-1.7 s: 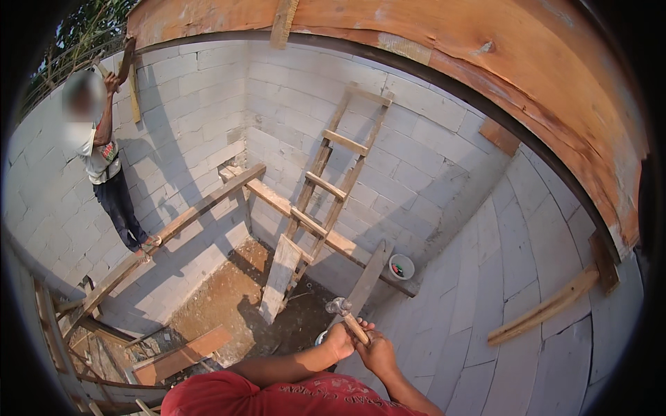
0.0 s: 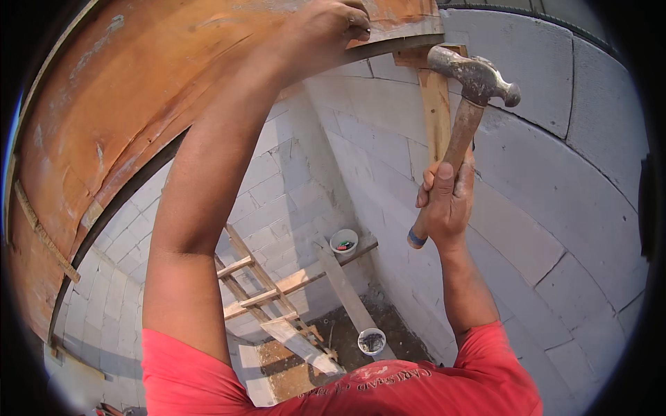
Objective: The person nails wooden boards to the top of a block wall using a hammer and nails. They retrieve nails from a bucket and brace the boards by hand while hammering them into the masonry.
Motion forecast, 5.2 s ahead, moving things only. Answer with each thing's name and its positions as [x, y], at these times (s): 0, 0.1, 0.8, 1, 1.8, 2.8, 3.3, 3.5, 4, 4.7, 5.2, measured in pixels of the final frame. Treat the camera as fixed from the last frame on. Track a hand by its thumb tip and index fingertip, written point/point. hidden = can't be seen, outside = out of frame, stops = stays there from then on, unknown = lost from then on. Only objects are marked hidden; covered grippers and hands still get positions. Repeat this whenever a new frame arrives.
ball-peen hammer with wooden handle: [464, 127] [463, 104] [432, 80] [417, 80] [418, 69] [466, 83] [371, 288] [338, 327] [314, 336] [362, 300] [381, 233]
small bunch of steel nails: hidden hidden hidden hidden hidden hidden [356, 335] [337, 340] [316, 350] [243, 260] [208, 94]
left hand: [364, 35]/[364, 33] [363, 36]/[364, 34] [357, 36]/[360, 32] [359, 34]/[363, 29] outside outside [352, 329]/[352, 322] [341, 335]/[340, 323] [308, 345]/[311, 340] [258, 253]/[255, 250] [218, 90]/[214, 89]
right hand: [446, 158]/[457, 127] [440, 137]/[459, 105] [417, 113]/[440, 72] [420, 113]/[436, 69] [428, 106]/[456, 64] [417, 119]/[452, 83] [369, 311]/[376, 306] [350, 343]/[355, 334] [329, 352]/[334, 344] [359, 327]/[355, 319] [373, 277]/[367, 249]

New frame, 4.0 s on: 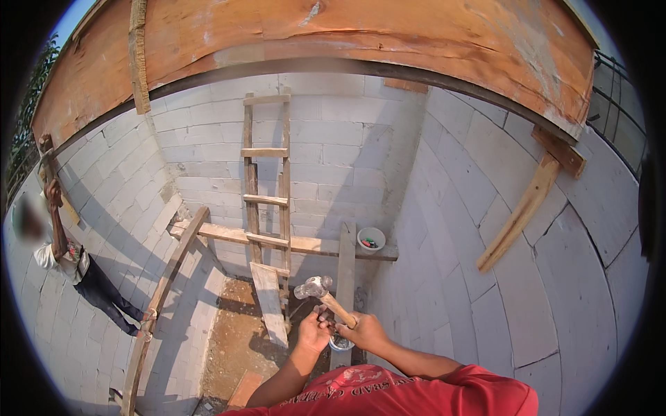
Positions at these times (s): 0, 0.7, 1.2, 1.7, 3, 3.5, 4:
ball-peen hammer with wooden handle: [333, 305] [407, 296] [479, 251] [493, 125] [587, 213] [597, 204] [475, 118]
small bunch of steel nails: [322, 317] [359, 202] [441, 58] [444, 64] hidden hidden hidden
left hand: [318, 310]/[323, 306] [377, 205]/[375, 200] [452, 63]/[447, 58] [453, 65]/[449, 61] [404, 36]/[418, 26] [397, 19]/[413, 10] [395, 13]/[396, 1]
right hand: [338, 326]/[344, 321] [393, 318]/[387, 310] [458, 280]/[458, 257] [486, 166]/[514, 130] [505, 179]/[522, 151] [528, 182]/[553, 156] [477, 155]/[513, 127]

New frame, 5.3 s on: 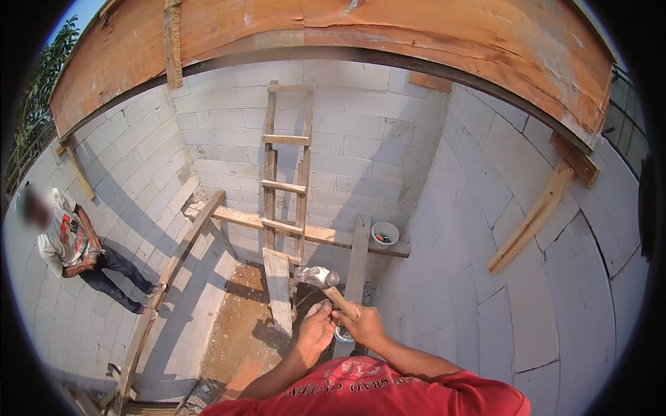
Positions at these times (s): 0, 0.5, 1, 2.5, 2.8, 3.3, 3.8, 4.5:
ball-peen hammer with wooden handle: [339, 301] [341, 293] [349, 288] [451, 77] [455, 74] [443, 82] [426, 70] [409, 73]
small bunch of steel nails: [327, 312] [312, 317] hidden [363, 36] [362, 38] [359, 36] hidden hidden
left hand: [325, 304]/[327, 302] [307, 311]/[309, 307] [337, 315]/[339, 311] [362, 36]/[369, 31] [357, 33]/[368, 31] [366, 33]/[371, 27] [321, 3]/outside [296, 3]/outside
right hand: [336, 314]/[340, 307] [330, 317]/[337, 317] [342, 313]/[348, 313] [443, 121]/[463, 70] [449, 122]/[471, 70] [438, 119]/[447, 71] [432, 114]/[454, 67] [424, 112]/[438, 60]

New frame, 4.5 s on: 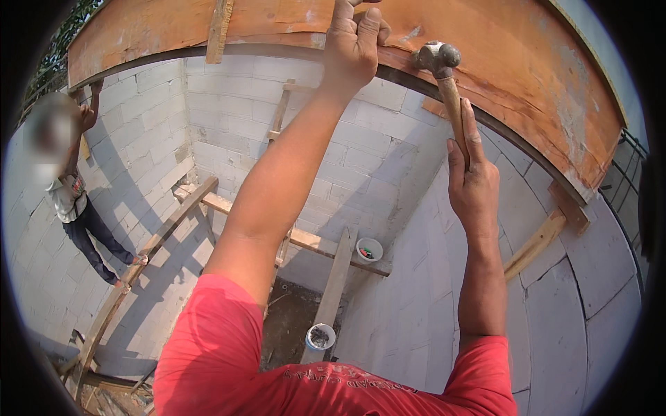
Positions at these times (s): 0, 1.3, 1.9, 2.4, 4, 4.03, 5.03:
ball-peen hammer with wooden handle: [452, 106] [314, 295] [359, 266] [437, 183] [342, 29] [347, 19] [321, 35]
small bunch of steel nails: hidden [293, 316] [280, 220] [283, 29] [290, 33] [290, 33] hidden
left hand: [368, 12]/[366, 0] [290, 313]/[296, 307] [292, 218]/[290, 213] [299, 31]/[299, 27] [301, 31]/[298, 24] [301, 31]/[298, 25] [258, 33]/[273, 35]
right hand: [456, 144]/[480, 101] [304, 316]/[306, 315] [339, 284]/[339, 273] [421, 213]/[419, 188] [369, 67]/[355, 23] [369, 64]/[355, 18] [356, 74]/[335, 24]

